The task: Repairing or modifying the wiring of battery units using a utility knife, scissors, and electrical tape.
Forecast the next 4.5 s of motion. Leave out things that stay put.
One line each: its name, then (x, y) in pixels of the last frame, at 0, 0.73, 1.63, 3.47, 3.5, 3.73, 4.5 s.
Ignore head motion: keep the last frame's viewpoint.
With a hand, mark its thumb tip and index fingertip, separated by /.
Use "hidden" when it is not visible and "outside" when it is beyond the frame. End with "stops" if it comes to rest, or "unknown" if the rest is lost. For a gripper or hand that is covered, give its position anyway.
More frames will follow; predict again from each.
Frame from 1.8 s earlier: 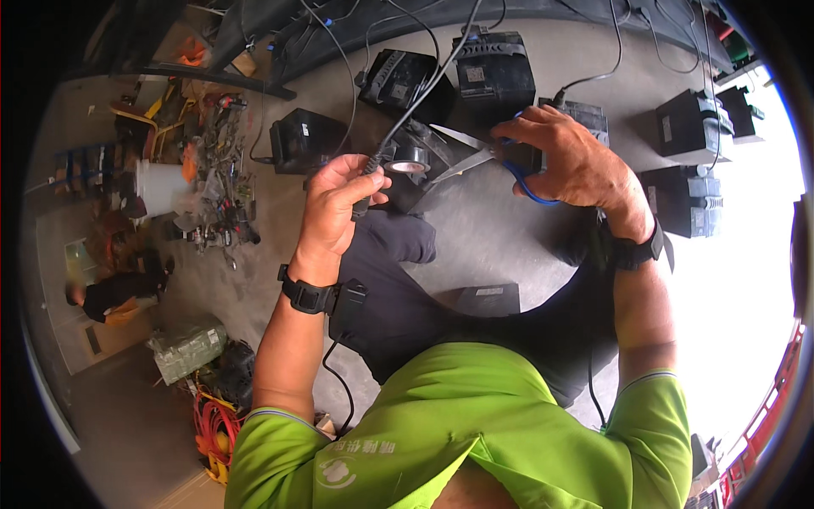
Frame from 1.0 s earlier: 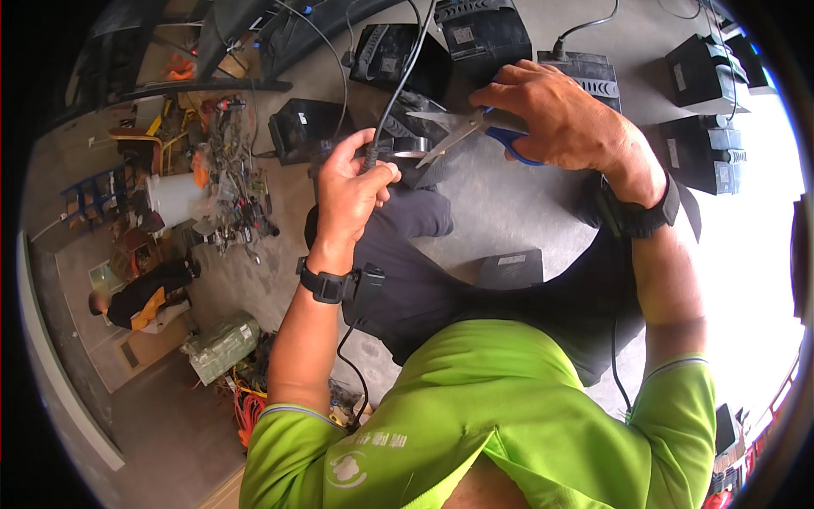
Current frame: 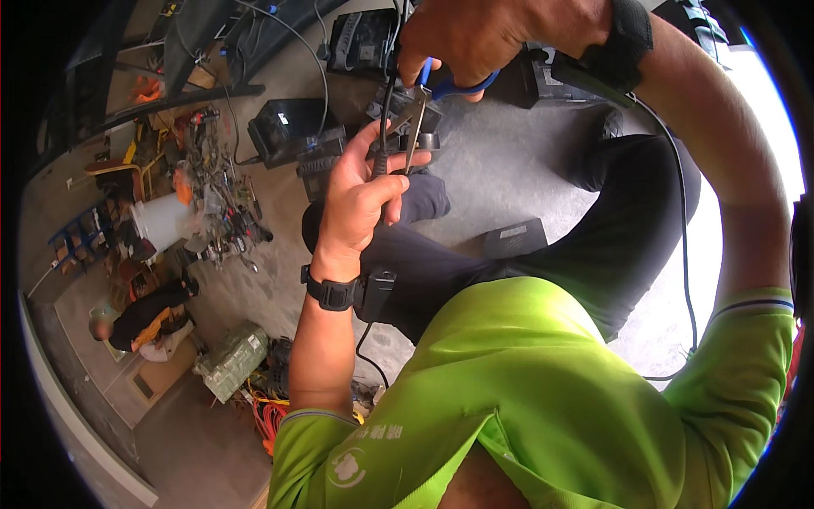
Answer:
blue-handled scissors: (422, 97) (458, 201) (451, 211) (511, 58) (509, 53) (474, 21) (460, 12)
roll of black electrical tape: (422, 143) (395, 129) (419, 143) (377, 119) (373, 117) (357, 117) (369, 126)
black power cable with ribbed plug: (380, 165) (374, 189) (409, 198) (352, 169) (349, 168) (339, 172) (342, 174)
left hand: (400, 178)/(391, 124) (361, 154)/(374, 121) (376, 143)/(416, 133) (316, 139)/(354, 117) (314, 138)/(353, 115) (306, 141)/(342, 115) (309, 140)/(350, 117)
right hand: (478, 74)/(439, 62) (471, 235)/(447, 215) (458, 251)/(434, 219) (523, 77)/(528, 55) (523, 62)/(524, 44) (492, 18)/(481, 11) (422, 69)/(418, 45)

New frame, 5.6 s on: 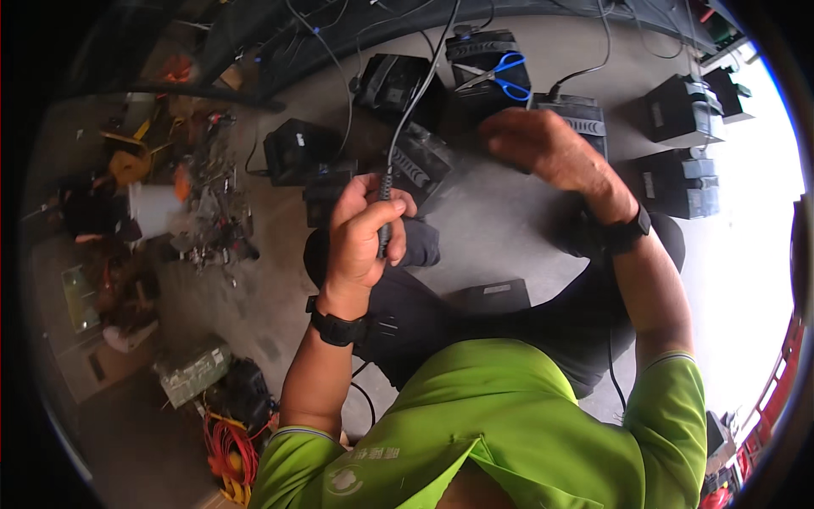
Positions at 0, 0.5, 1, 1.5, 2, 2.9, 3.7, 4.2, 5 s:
black power cable with ribbed plug: (385, 204) (413, 201) (410, 204) (413, 195) (419, 196) (427, 206) (438, 206) (439, 212) (438, 233)
left hand: (394, 201)/(393, 182) (426, 217)/(413, 202) (428, 220)/(404, 198) (428, 208)/(405, 192) (420, 207)/(407, 192) (428, 217)/(417, 200) (444, 217)/(437, 204) (440, 213)/(438, 209) (435, 200)/(451, 224)
right hand: (495, 147)/(487, 132) (436, 176)/(425, 181) (439, 191)/(438, 192) (445, 186)/(445, 188) (448, 191)/(452, 195) (453, 201)/(460, 210) (459, 203)/(465, 208) (456, 207)/(460, 210) (450, 212)/(458, 212)

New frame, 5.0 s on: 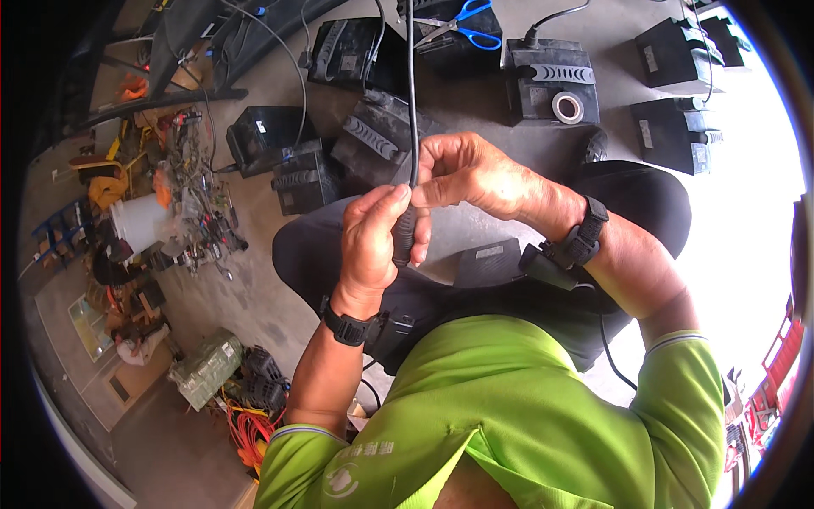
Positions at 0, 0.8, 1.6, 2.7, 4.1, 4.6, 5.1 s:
black power cable with ribbed plug: (406, 223) (400, 217) (401, 187) (402, 214) (404, 192) (425, 210) (423, 202)
left hand: (398, 185)/(421, 209) (380, 180)/(427, 196) (408, 181)/(413, 202) (392, 188)/(415, 181) (389, 191)/(419, 179) (413, 187)/(449, 187) (429, 177)/(440, 176)
right hand: (416, 197)/(426, 195) (421, 170)/(408, 171) (400, 167)/(417, 181) (402, 170)/(403, 168) (412, 132)/(397, 144) (414, 148)/(426, 152) (410, 152)/(425, 164)

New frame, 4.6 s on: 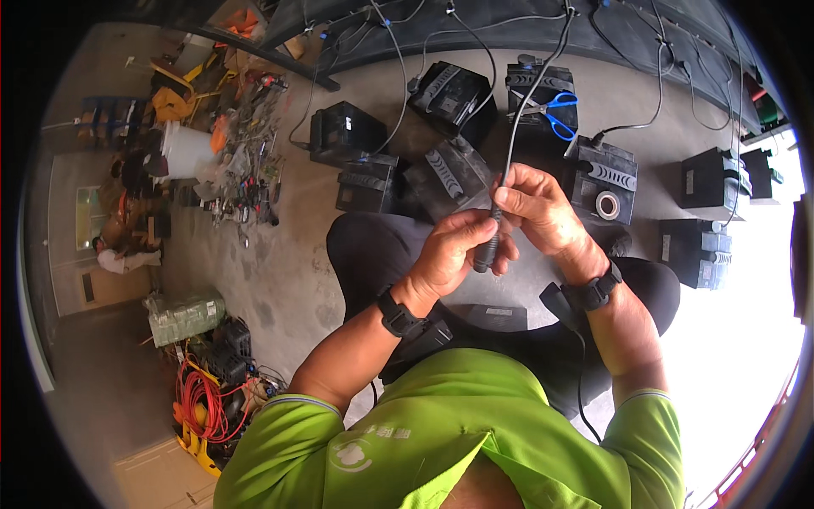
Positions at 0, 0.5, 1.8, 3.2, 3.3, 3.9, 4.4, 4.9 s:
black power cable with ribbed plug: (490, 238) (489, 232) (457, 210) (456, 230) (462, 232) (469, 238) (473, 224) (462, 200)
left hand: (489, 217)/(511, 229) (500, 215)/(507, 219) (462, 220)/(459, 206) (469, 205)/(479, 208) (474, 205)/(483, 210) (479, 205)/(483, 208) (474, 215)/(485, 205) (465, 214)/(461, 192)
right hand: (501, 189)/(507, 196) (497, 191)/(502, 204) (484, 211)/(474, 203) (492, 167)/(482, 186) (494, 169)/(484, 185) (492, 170)/(486, 185) (504, 163)/(490, 177) (493, 209)/(491, 211)

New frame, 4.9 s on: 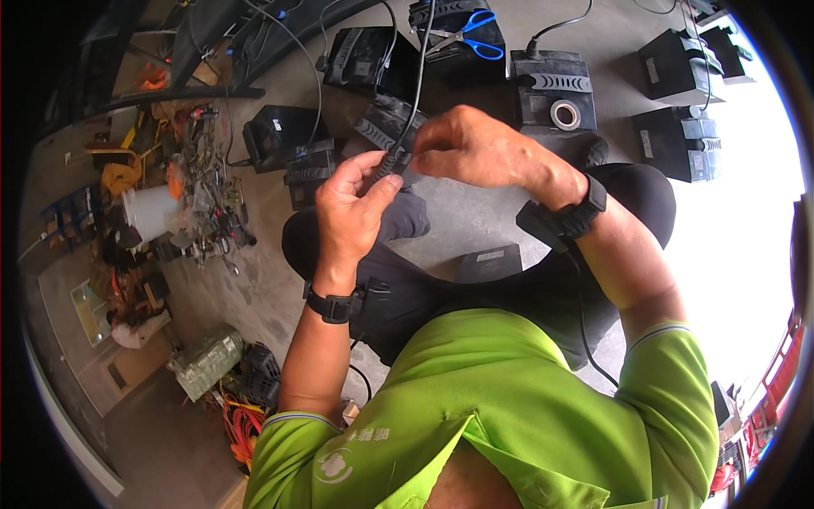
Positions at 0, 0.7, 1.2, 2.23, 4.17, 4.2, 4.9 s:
black power cable with ribbed plug: (387, 165) (395, 169) (394, 174) (398, 173) (407, 182) (407, 181) (400, 184)
left hand: (396, 179)/(385, 156) (405, 179)/(393, 155) (402, 181)/(392, 160) (400, 179)/(394, 167) (409, 147)/(420, 157) (407, 146)/(419, 156) (403, 150)/(415, 154)
right hand: (420, 164)/(422, 166) (425, 161)/(408, 147) (422, 163)/(415, 153) (423, 163)/(413, 154) (566, 113)/(570, 92) (565, 117)/(570, 94) (556, 118)/(555, 95)

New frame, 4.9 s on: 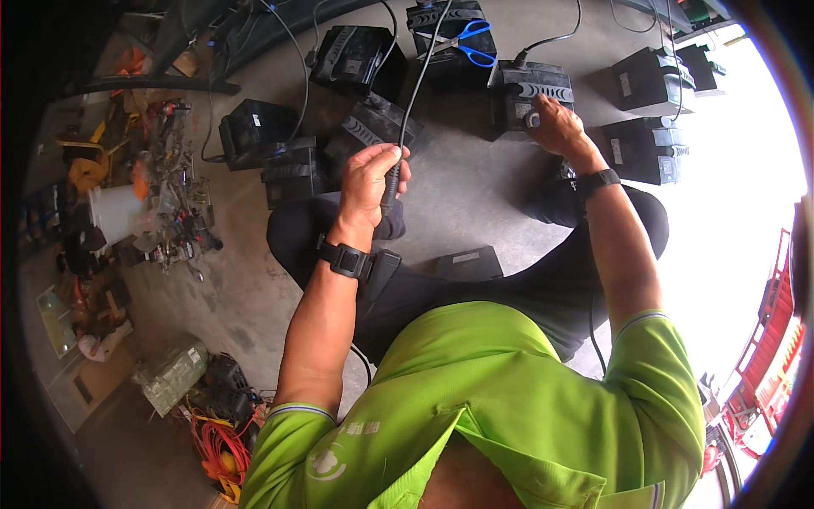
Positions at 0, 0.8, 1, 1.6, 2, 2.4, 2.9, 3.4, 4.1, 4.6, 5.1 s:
roll of black electrical tape: (533, 121) (467, 116) (467, 118) (472, 124) (474, 120) (483, 86) (491, 86) (492, 94) (501, 63) (405, 94) (297, 64)
black power cable with ribbed plug: (392, 181) (381, 180) (382, 181) (379, 169) (378, 160) (370, 157) (380, 157) (368, 139) (361, 139) (383, 132) (406, 126)
left hand: (397, 147)/(407, 152) (388, 145)/(395, 148) (391, 147)/(395, 150) (390, 145)/(394, 144) (387, 129)/(392, 131) (365, 130)/(375, 125) (390, 136)/(393, 139) (375, 138)/(368, 130) (360, 121)/(350, 116) (399, 95)/(405, 86) (300, 61)/(303, 59)
right hand: (536, 125)/(536, 104) (470, 133)/(463, 95) (471, 134)/(460, 94) (473, 142)/(463, 101) (476, 140)/(465, 97) (484, 102)/(473, 76) (504, 86)/(488, 63) (504, 95)/(492, 68) (513, 80)/(503, 34) (455, 133)/(452, 80) (431, 121)/(416, 104)

